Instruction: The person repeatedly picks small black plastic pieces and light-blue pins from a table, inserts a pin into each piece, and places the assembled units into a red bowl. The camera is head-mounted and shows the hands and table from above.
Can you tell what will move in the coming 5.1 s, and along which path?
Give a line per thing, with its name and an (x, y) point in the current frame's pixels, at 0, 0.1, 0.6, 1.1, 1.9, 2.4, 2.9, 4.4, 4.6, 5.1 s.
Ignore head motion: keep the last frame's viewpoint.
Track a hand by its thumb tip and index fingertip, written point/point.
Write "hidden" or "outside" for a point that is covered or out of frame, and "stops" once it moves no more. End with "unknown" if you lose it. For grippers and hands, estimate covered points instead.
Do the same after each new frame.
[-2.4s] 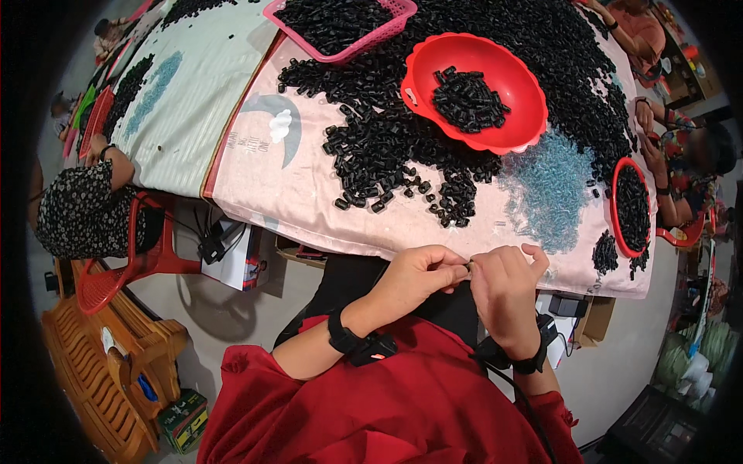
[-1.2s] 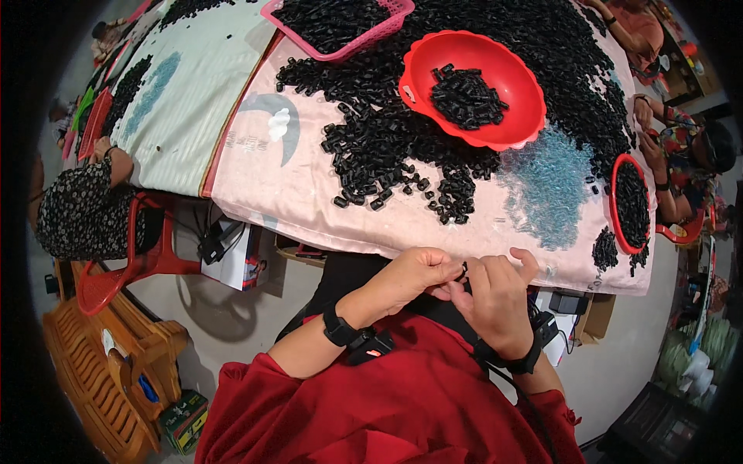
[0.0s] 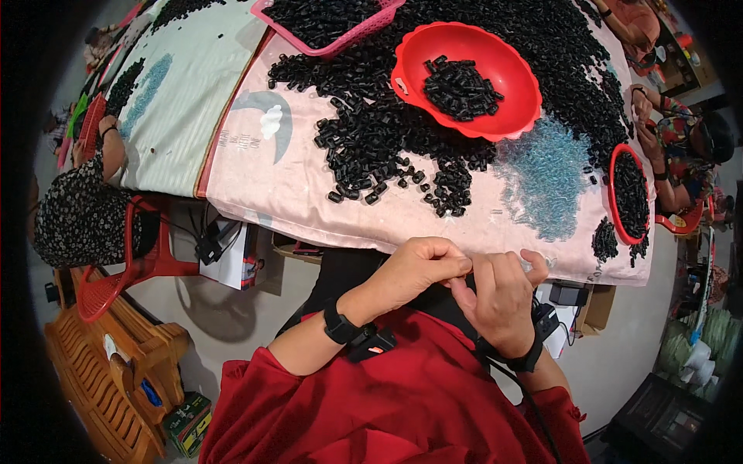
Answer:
small black plastic piece: hidden hidden hidden hidden hidden hidden (450, 234) (461, 246) (464, 246) (459, 250)
left hand: (466, 262)/(468, 271) (466, 260)/(468, 273) (465, 262)/(467, 285) (457, 249)/(467, 263) (455, 259)/(461, 267) (459, 265)/(461, 276) (443, 234)/(452, 236) (454, 238)/(465, 245) (457, 240)/(466, 246) (458, 242)/(466, 244)
right hand: (456, 278)/(472, 258) (457, 277)/(471, 264) (459, 282)/(473, 275) (458, 272)/(472, 238) (454, 275)/(464, 252) (459, 281)/(464, 266) (495, 225)/(500, 207) (477, 252)/(475, 239) (479, 253)/(474, 240) (484, 251)/(483, 242)

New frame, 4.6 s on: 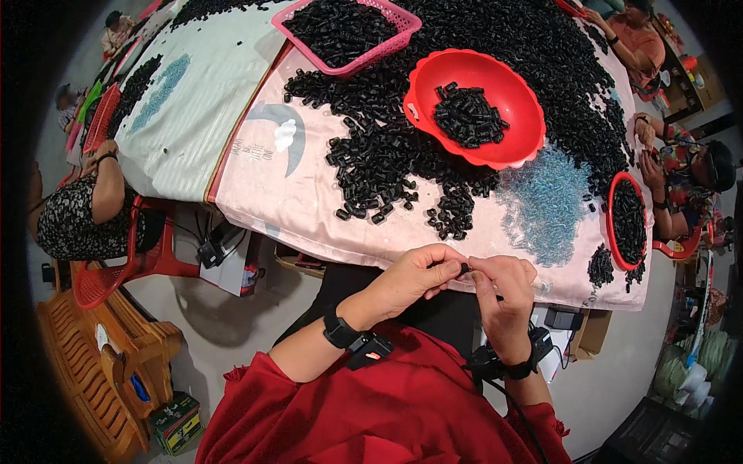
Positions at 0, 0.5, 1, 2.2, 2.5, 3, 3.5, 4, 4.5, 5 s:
small black plastic piece: (463, 268) (459, 272) (465, 274) (458, 284) (458, 274) (460, 271) (463, 274) (464, 273) (463, 280) (463, 286)
left hand: (457, 262)/(466, 268) (458, 264)/(466, 266) (459, 273)/(464, 267) (455, 285)/(458, 281) (454, 278)/(461, 275) (455, 275)/(459, 271) (459, 277)/(461, 274) (458, 277)/(462, 276) (461, 283)/(463, 285) (460, 280)/(457, 298)
right hand: (477, 275)/(474, 263) (483, 273)/(482, 265) (477, 277)/(475, 269) (464, 242)/(465, 232) (464, 247)/(465, 239) (474, 271)/(473, 261) (469, 272)/(469, 268) (460, 292)/(469, 266) (457, 301)/(467, 278) (454, 299)/(466, 293)

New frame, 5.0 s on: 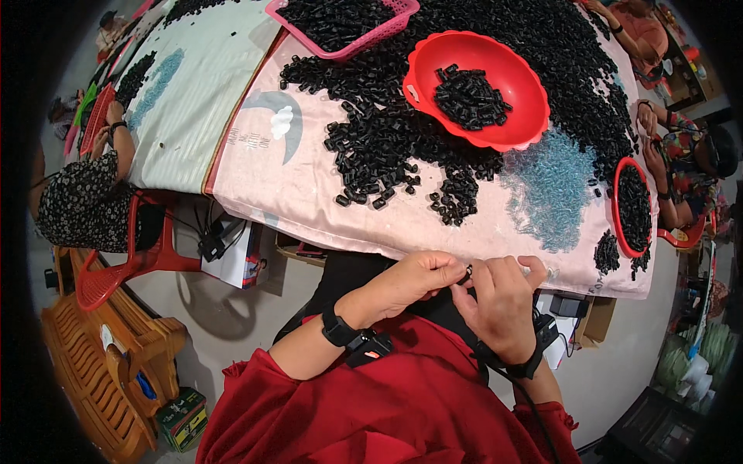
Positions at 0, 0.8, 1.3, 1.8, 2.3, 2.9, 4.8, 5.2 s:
right hand: (459, 286)/(472, 280) (459, 285)/(472, 283) (454, 292)/(467, 288) (468, 280)/(469, 268) (482, 275)/(484, 255) (480, 278)/(474, 254) (454, 287)/(469, 256) (456, 283)/(468, 264)

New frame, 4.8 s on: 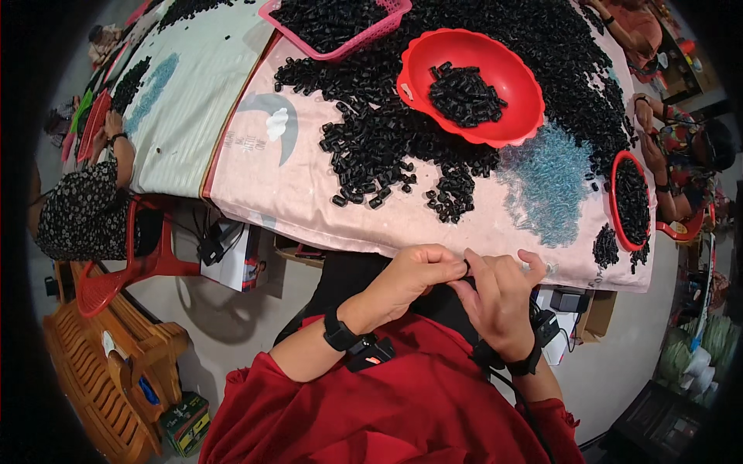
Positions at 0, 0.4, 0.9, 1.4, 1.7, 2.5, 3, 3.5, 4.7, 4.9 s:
left hand: (462, 262)/(465, 270) (457, 265)/(454, 279) (459, 265)/(453, 284) (463, 259)/(456, 278) (462, 270)/(453, 289) (447, 252)/(461, 255) (443, 233)/(455, 256) (443, 232)/(460, 243) (404, 176)/(405, 164) (382, 185)/(377, 174)
right hand: (453, 284)/(467, 253) (455, 281)/(466, 261) (455, 286)/(466, 279) (460, 280)/(471, 274) (456, 293)/(464, 285) (529, 215)/(531, 183) (535, 230)/(536, 201) (488, 200)/(487, 192) (483, 202)/(488, 198) (494, 209)/(497, 198)

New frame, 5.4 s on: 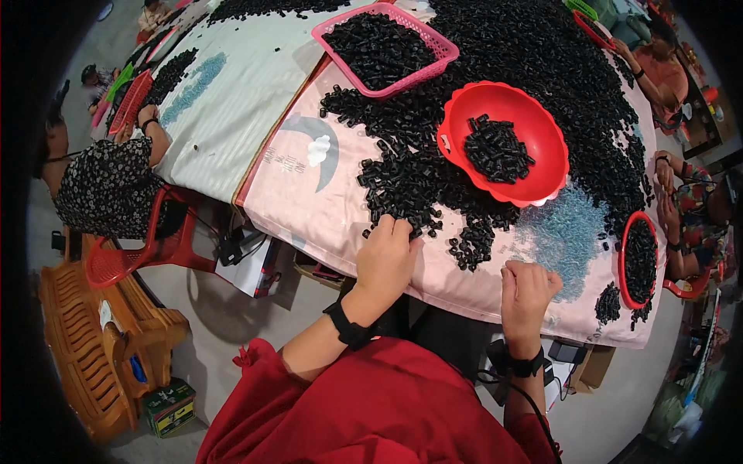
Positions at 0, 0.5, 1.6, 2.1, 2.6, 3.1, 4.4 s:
small black plastic piece: hidden (466, 280) (462, 296) (467, 300) (470, 303) (471, 307) (462, 310)
left hand: (417, 240)/(409, 233) (459, 282)/(462, 281) (460, 294)/(471, 285) (464, 303)/(475, 294) (465, 306)/(474, 298) (464, 309)/(474, 302) (458, 312)/(467, 307)
right hand: (506, 273)/(509, 266) (493, 290)/(495, 283) (489, 304)/(495, 295) (487, 305)/(490, 299) (478, 308)/(480, 302) (476, 310)/(476, 299) (471, 273)/(478, 266)

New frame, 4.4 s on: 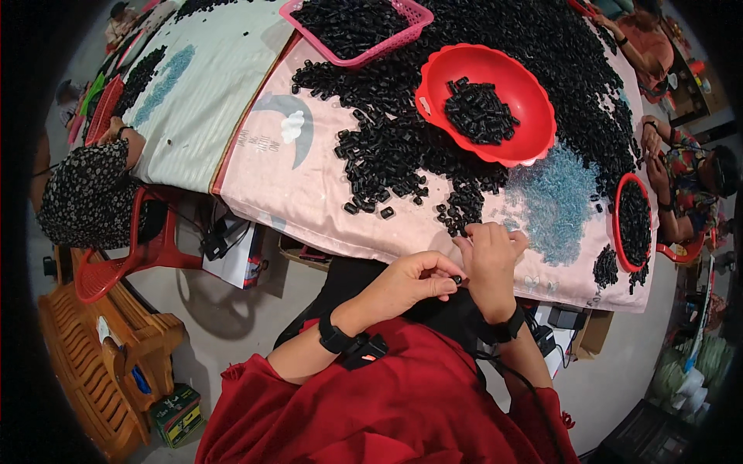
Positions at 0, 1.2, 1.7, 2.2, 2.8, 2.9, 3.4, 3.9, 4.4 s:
small black plastic piece: hidden hidden hidden hidden hidden hidden (451, 261) (437, 262) (388, 212)
left hand: (452, 283)/(461, 277) (454, 277)/(459, 270) (456, 277)/(460, 273) (457, 279)/(460, 284) (459, 277)/(460, 292) (456, 274)/(460, 287) (440, 253)/(458, 255) (426, 245)/(444, 262) (393, 218)/(385, 209)
right hand: (461, 240)/(468, 233) (467, 275)/(472, 270) (464, 286)/(468, 266) (453, 295)/(465, 277) (454, 296)/(463, 285) (454, 293)/(464, 272) (492, 215)/(496, 209) (501, 226)/(506, 226) (504, 244)/(509, 242)

